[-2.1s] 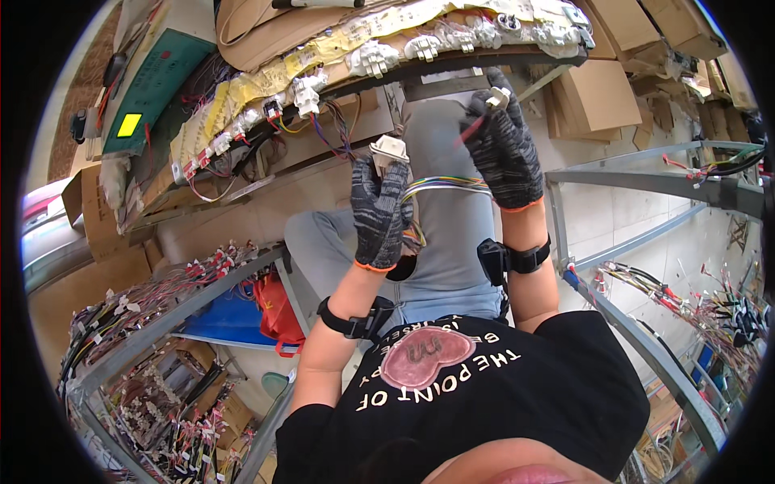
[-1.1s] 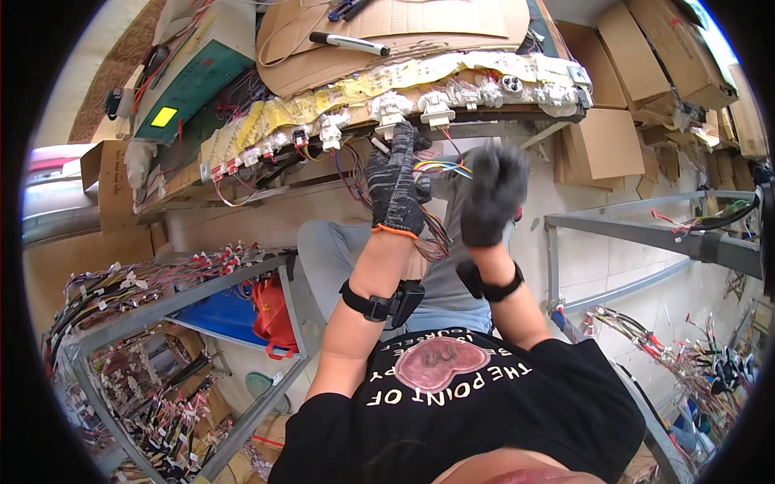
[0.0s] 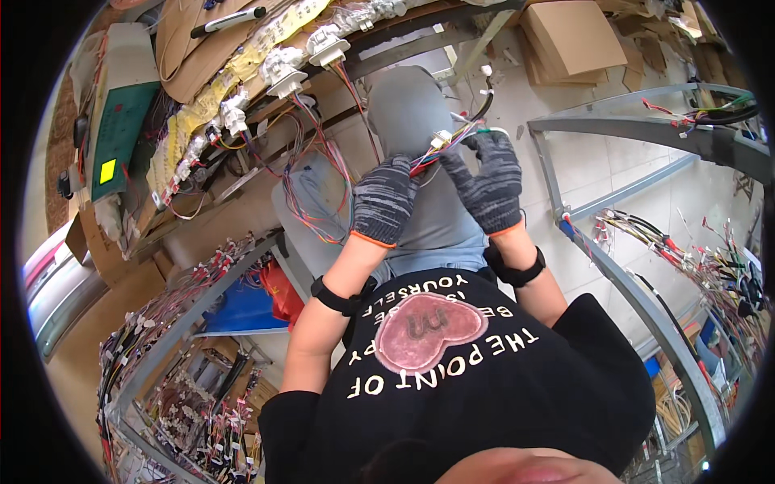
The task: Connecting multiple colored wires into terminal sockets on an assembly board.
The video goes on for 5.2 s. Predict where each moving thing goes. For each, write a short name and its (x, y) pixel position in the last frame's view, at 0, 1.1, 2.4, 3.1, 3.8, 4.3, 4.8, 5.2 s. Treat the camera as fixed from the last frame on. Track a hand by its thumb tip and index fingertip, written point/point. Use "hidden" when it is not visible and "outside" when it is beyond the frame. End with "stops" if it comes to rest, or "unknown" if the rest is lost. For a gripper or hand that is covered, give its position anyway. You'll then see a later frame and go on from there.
multicolored wire harness with white connectors: (418, 163) (345, 141) (446, 161) (442, 159) (400, 124) (406, 120) (401, 115) (396, 112)
left hand: (413, 175)/(406, 169) (406, 121)/(392, 86) (543, 111)/(554, 114) (545, 122)/(551, 118) (470, 149)/(492, 136) (452, 159)/(478, 142) (457, 154)/(478, 141) (457, 147)/(477, 133)
right hand: (451, 154)/(468, 146) (393, 54)/(395, 37) (423, 181)/(407, 162) (458, 231)/(430, 237) (538, 33)/(527, 28) (540, 10)/(540, 9) (534, 7)/(524, 7) (534, 6)/(525, 5)

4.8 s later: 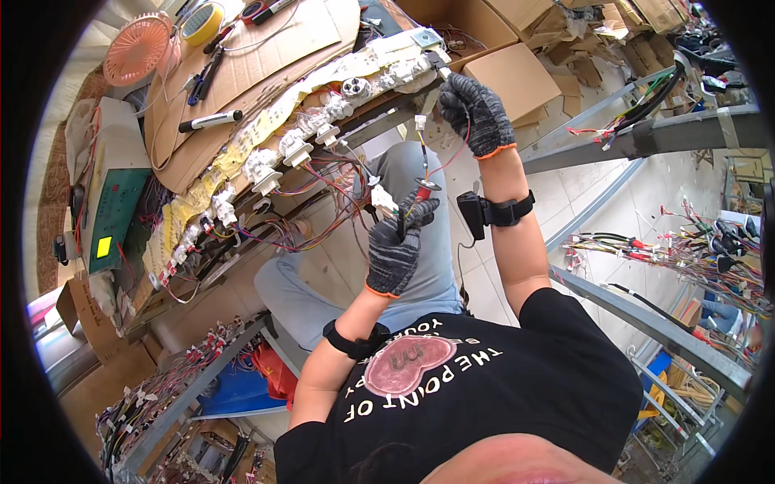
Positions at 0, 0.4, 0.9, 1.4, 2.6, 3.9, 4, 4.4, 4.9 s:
multicolored wire harness with white connectors: (361, 198) (356, 196) (363, 189) (358, 184) (361, 184) (352, 175) (352, 174) (343, 179) (335, 188)
left hand: (412, 223)/(428, 209) (411, 217)/(425, 203) (417, 216)/(433, 199) (408, 238)/(428, 213) (425, 221)/(439, 220) (387, 186)/(397, 177) (389, 184)/(399, 176) (387, 181)/(375, 169) (344, 186)/(365, 183)
right hand: (456, 79)/(449, 81) (456, 78)/(450, 78) (459, 125)/(454, 109) (424, 93)/(414, 98) (416, 121)/(401, 113) (411, 96)/(406, 99) (409, 95)/(408, 101) (398, 111)/(401, 99) (436, 88)/(435, 87)

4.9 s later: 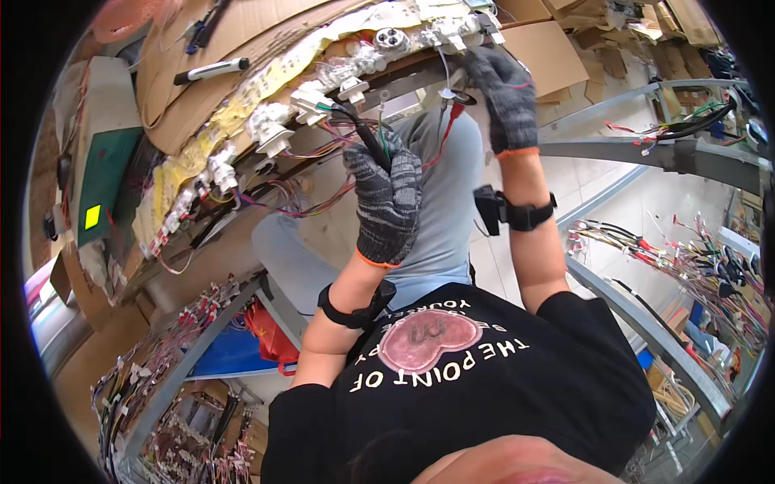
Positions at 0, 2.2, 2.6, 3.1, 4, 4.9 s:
multicolored wire harness with white connectors: (354, 151) (384, 167) (397, 143) (385, 148) (374, 160) (365, 136)
left hand: (365, 150)/(389, 149) (434, 156)/(433, 129) (294, 228)/(309, 220) (205, 220)/(200, 210) (220, 196)/(225, 202) (229, 227)/(232, 223)
right hand: (482, 54)/(478, 52) (402, 50)/(410, 23) (422, 20)/(424, 6) (438, 14)/outside (424, 20)/outside (436, 26)/outside

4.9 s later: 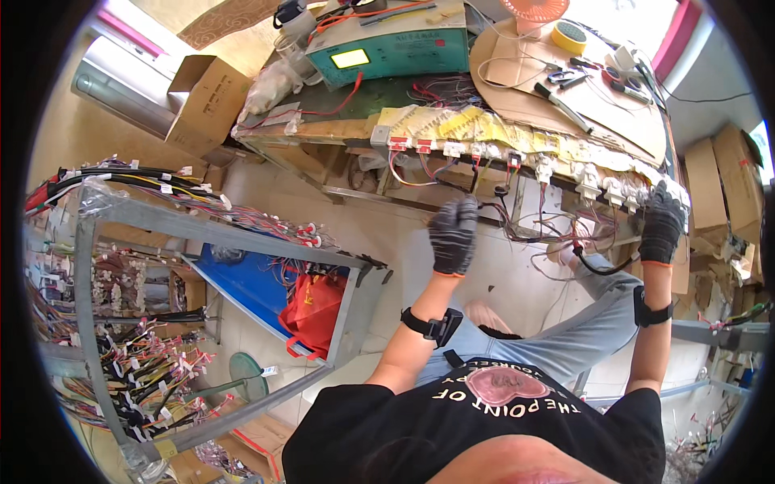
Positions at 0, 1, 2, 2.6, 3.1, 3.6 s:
white marker pen with black cap: (563, 108) (563, 108) (563, 108) (563, 108) (563, 108) (566, 140)
left hand: (467, 202)/(466, 202) (447, 175)/(455, 166) (452, 171)/(452, 163) (445, 181)/(428, 166) (553, 109)/(553, 101) (499, 250)/(504, 235)
right hand: (659, 200)/(665, 181) (463, 262)/(461, 248) (470, 250)/(467, 241) (490, 247)/(485, 251) (550, 265)/(537, 272) (531, 133)/(543, 141)

